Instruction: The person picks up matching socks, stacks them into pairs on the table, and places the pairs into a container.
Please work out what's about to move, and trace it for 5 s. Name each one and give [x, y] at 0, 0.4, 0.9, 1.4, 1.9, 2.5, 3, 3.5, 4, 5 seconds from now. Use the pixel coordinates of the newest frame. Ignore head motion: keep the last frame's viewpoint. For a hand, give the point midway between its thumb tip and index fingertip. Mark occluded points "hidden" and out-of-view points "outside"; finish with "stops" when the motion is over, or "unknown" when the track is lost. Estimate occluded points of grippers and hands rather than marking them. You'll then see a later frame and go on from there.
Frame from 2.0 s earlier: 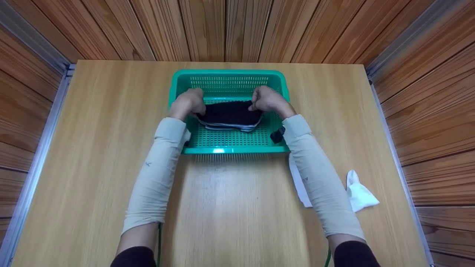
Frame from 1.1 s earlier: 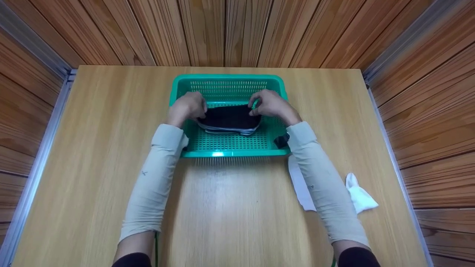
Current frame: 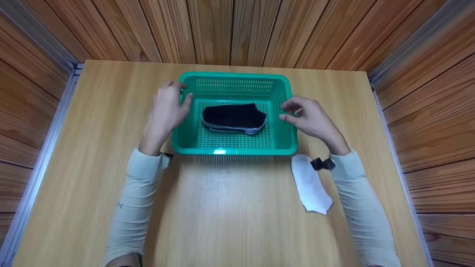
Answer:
white ankle sock: [310, 185] [310, 185] [310, 185] [305, 190] [300, 186] [291, 192] [270, 193] [255, 197] [252, 200] [243, 202]
left hand: [193, 91] [191, 104] [191, 107] stops
right hand: [285, 114] [305, 134] [301, 162] [299, 174] [298, 178] [290, 183] [271, 185] [254, 192] [250, 192] [265, 202]

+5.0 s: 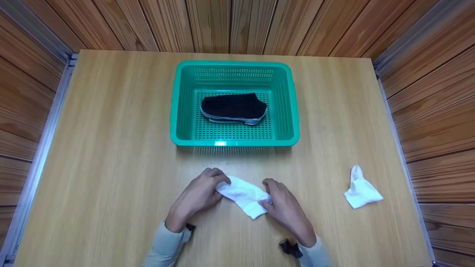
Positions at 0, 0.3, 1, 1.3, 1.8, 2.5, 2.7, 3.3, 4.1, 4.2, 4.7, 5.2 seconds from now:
white ankle sock: [244, 195] [247, 191] [244, 189] [245, 188] [245, 187] [247, 176] [244, 181] stops
left hand: [228, 189] [225, 189] [222, 192] [228, 195] [226, 191] [230, 178] [225, 175] [221, 173] [224, 182] [224, 182] [227, 181] [221, 159]
right hand: [266, 193] [271, 185] [270, 186] [263, 197] [268, 192] [273, 173] [272, 173] [269, 179] [267, 182] [267, 182] [273, 180] [309, 170]

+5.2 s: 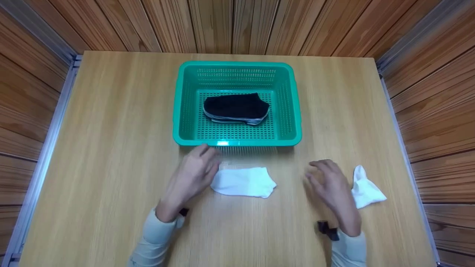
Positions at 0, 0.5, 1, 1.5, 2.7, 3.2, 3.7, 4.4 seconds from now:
white ankle sock: [365, 190] [359, 185] [365, 184] [364, 183] [340, 173] [310, 173] [287, 176] [261, 186]
left hand: [224, 159] [202, 115] [195, 93] [192, 92] [193, 93] [191, 91] [211, 109] [258, 178]
right hand: [312, 170] [357, 175] [370, 182] [371, 181] [345, 168] [314, 167] [290, 169] [262, 180]

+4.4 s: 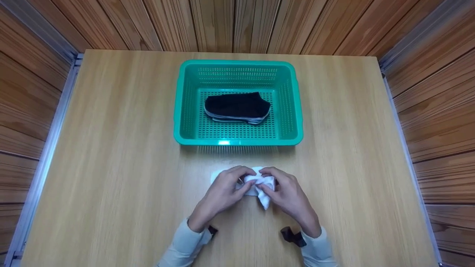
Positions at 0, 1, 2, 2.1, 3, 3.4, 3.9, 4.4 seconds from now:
white ankle sock: [261, 186] [253, 191] [249, 185] [249, 181] stops
left hand: [259, 178] [240, 185] [231, 183] [231, 183] [225, 171] [222, 173] [223, 178] [224, 174]
right hand: [263, 180] [276, 187] [275, 196] [277, 192] [271, 172] stops

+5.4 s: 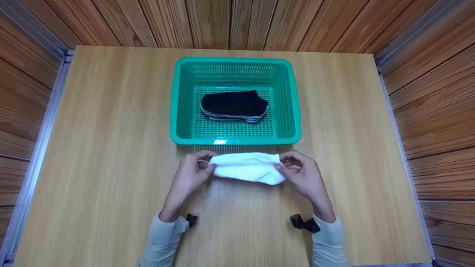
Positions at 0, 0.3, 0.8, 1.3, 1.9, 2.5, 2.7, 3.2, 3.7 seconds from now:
white ankle sock: [246, 168] [248, 158] [251, 142] [250, 122] [248, 101] [243, 95] [240, 97] [236, 103] [235, 105]
white ankle sock: [247, 166] [248, 157] [251, 141] [250, 121] [247, 100] [242, 94] [239, 96] [236, 101] [236, 102]
left hand: [220, 161] [220, 150] [222, 134] [221, 117] [219, 97] [213, 93] [213, 93] [210, 89] [212, 93]
right hand: [281, 164] [283, 154] [287, 139] [288, 119] [283, 96] [273, 87] [268, 90] [263, 97] [264, 99]

